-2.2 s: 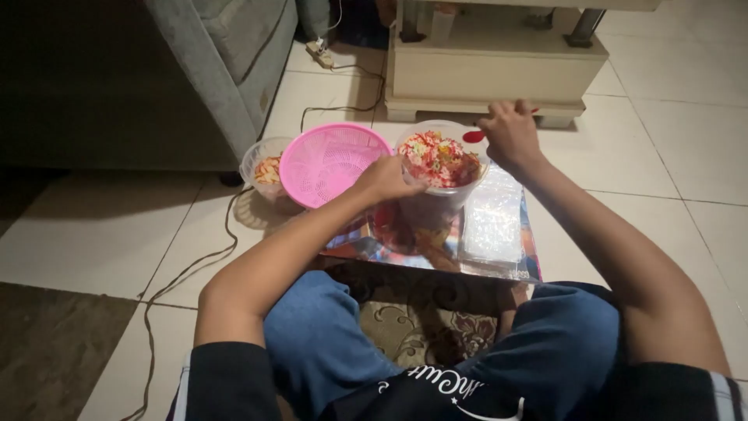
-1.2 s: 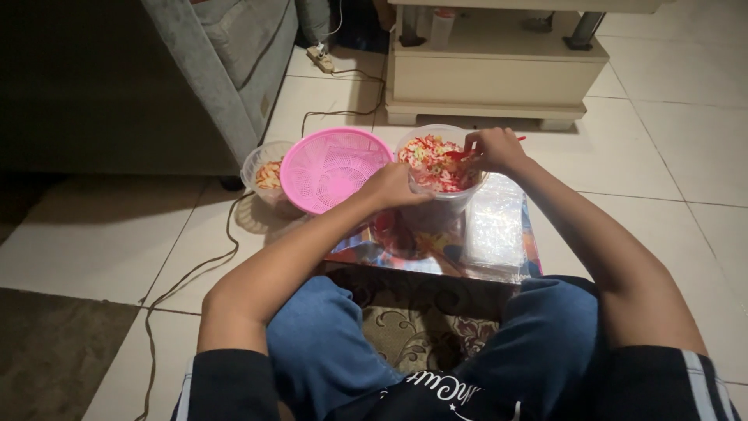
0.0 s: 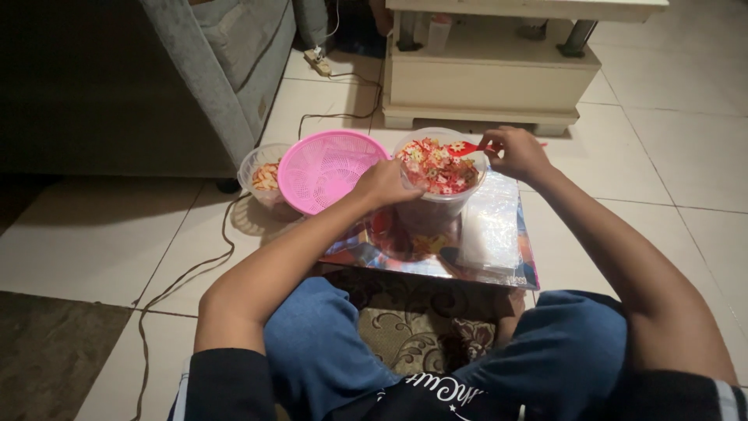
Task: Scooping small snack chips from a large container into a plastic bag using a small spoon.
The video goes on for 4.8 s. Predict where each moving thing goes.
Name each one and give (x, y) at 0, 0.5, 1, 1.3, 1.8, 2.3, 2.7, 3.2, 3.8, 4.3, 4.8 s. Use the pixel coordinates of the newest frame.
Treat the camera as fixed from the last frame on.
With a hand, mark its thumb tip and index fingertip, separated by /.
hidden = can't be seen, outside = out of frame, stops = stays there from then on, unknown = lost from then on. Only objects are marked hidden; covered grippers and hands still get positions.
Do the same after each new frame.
small red plastic spoon: (479, 149) (439, 164) (460, 160) (471, 159) (468, 138) (452, 150) (473, 153) (472, 162) (465, 171) (469, 162) (471, 148)
right hand: (485, 154)/(480, 148) (449, 172)/(444, 166) (467, 167)/(460, 161) (478, 161)/(475, 163) (485, 143)/(473, 142) (463, 152)/(454, 156) (488, 150)/(476, 155) (483, 165)/(473, 160) (462, 180)/(456, 172) (469, 166)/(461, 162) (478, 152)/(472, 147)

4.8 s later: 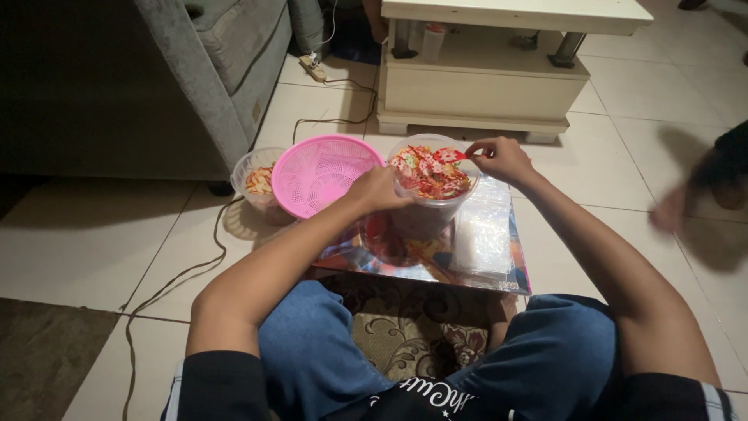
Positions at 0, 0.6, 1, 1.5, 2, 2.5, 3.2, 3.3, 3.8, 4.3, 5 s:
small red plastic spoon: (466, 156) (466, 161) (462, 156) (432, 153) (473, 178) (476, 164) (445, 158) (428, 167) (464, 177) (467, 166) (427, 162)
left hand: (421, 209)/(397, 189) (420, 205)/(395, 184) (421, 202)/(395, 183) (429, 188)/(400, 177) (424, 201)/(400, 182) (421, 206)/(399, 185) (425, 196)/(399, 179) (423, 197)/(399, 176) (424, 198)/(400, 181) (420, 204)/(398, 182) (425, 196)/(400, 180)
right hand: (473, 160)/(467, 155) (469, 163)/(464, 158) (464, 160)/(459, 154) (446, 153)/(438, 153) (481, 178)/(472, 177) (487, 165)/(478, 164) (450, 162)/(440, 157) (439, 169)/(429, 166) (468, 180)/(461, 183) (474, 168)/(467, 165) (440, 163)/(432, 162)

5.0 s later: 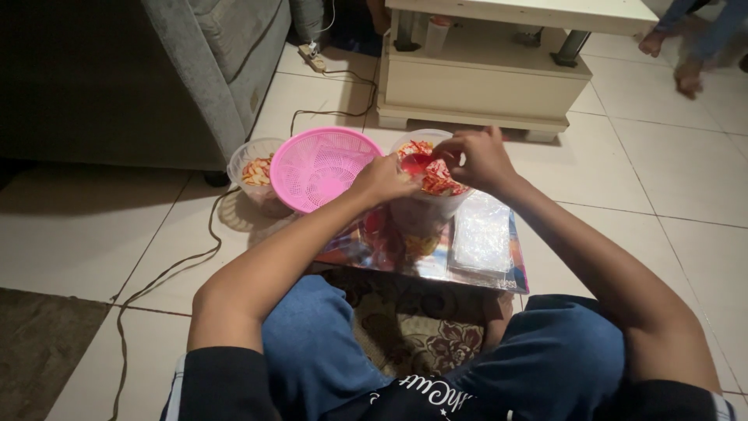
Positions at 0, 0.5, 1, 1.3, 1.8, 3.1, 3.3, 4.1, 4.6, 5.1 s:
small red plastic spoon: (430, 158) (458, 170) (472, 164) (461, 161) (462, 165) (463, 142) (466, 173) (468, 166) (463, 174) (464, 164)
right hand: (443, 159)/(435, 157) (452, 181)/(452, 177) (472, 165)/(465, 160) (469, 164)/(461, 160) (470, 163)/(462, 165) (473, 141)/(467, 140) (466, 181)/(458, 181) (476, 167)/(471, 164) (465, 175)/(459, 174) (473, 164)/(468, 165)

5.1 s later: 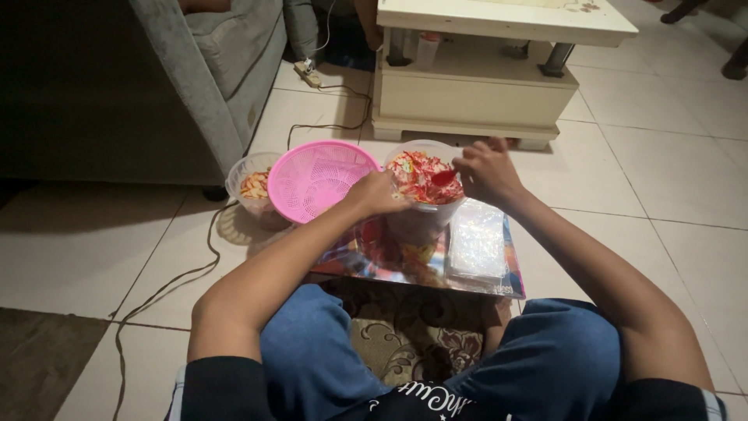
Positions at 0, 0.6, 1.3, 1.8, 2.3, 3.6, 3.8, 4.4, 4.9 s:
small red plastic spoon: (456, 172) (448, 180) (450, 163) (455, 184) (461, 179) (449, 180) (451, 180) (447, 166) (441, 165)
clear plastic bag of snack chips: (401, 192) (403, 191) (400, 189) (400, 189) (399, 191) (403, 187) (403, 187) (403, 186) (400, 171)
left hand: (419, 208)/(394, 191) (416, 210)/(399, 194) (418, 211)/(393, 193) (415, 215)/(394, 193) (414, 213)/(393, 190) (417, 207)/(393, 187) (418, 208)/(395, 188) (418, 203)/(394, 185) (425, 180)/(391, 167)
right hand: (464, 171)/(459, 173) (457, 180)/(448, 180) (459, 162)/(454, 162) (456, 183)/(450, 183) (458, 178)/(457, 176) (452, 181)/(447, 179) (451, 181)/(447, 177) (449, 169)/(447, 164) (466, 176)/(449, 165)

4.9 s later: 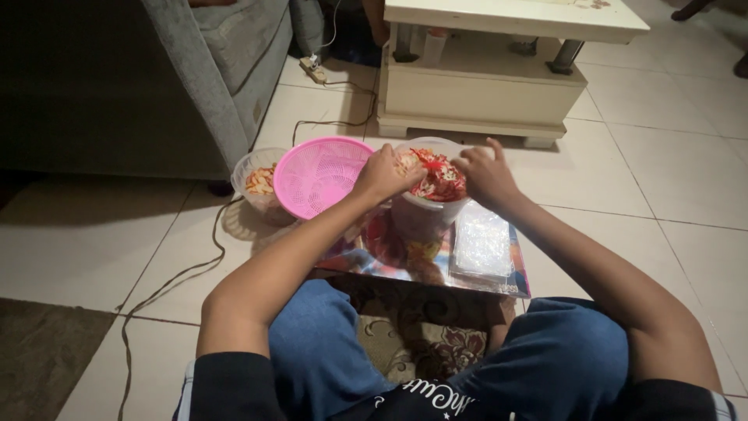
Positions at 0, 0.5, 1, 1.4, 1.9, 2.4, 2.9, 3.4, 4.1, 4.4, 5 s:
small red plastic spoon: (449, 164) (514, 185) stops
clear plastic bag of snack chips: (407, 170) (415, 176) (423, 171) (422, 175) (415, 164) (443, 126) (451, 143) (454, 144) (461, 142) (450, 141) (431, 157)
left hand: (431, 179)/(397, 166) (416, 115)/(392, 130) (430, 151)/(421, 155) (426, 151)/(424, 160) (390, 129)/(401, 143) (397, 143)/(395, 142) (425, 186)/(428, 174) (424, 184)/(426, 173) (421, 167)/(420, 156) (409, 155)/(409, 146) (393, 165)/(390, 157)
right hand: (472, 176)/(455, 164) (407, 180)/(409, 162) (423, 158)/(420, 169) (412, 195)/(411, 176) (435, 180)/(435, 173) (524, 110)/(479, 113) (452, 127)/(452, 125) (448, 139)/(440, 150) (433, 159)/(451, 147) (482, 133)/(472, 132) (458, 163)/(470, 149)

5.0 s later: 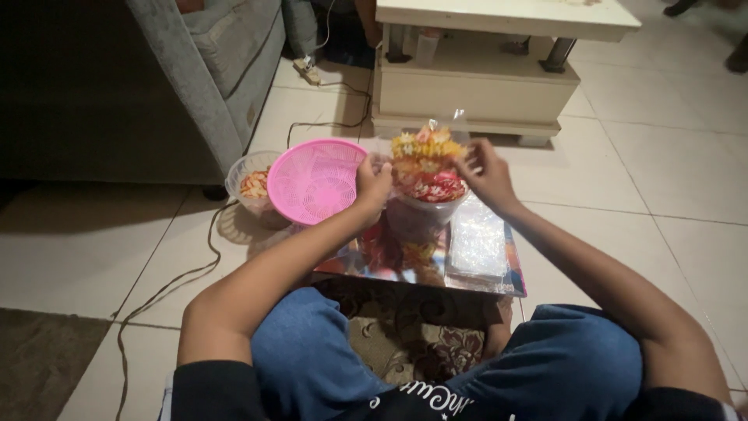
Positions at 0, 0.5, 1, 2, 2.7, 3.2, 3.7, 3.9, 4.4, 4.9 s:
left hand: (387, 164)/(384, 157) (386, 175)/(384, 169) stops
right hand: (451, 161)/(463, 147) (449, 183)/(459, 167) stops

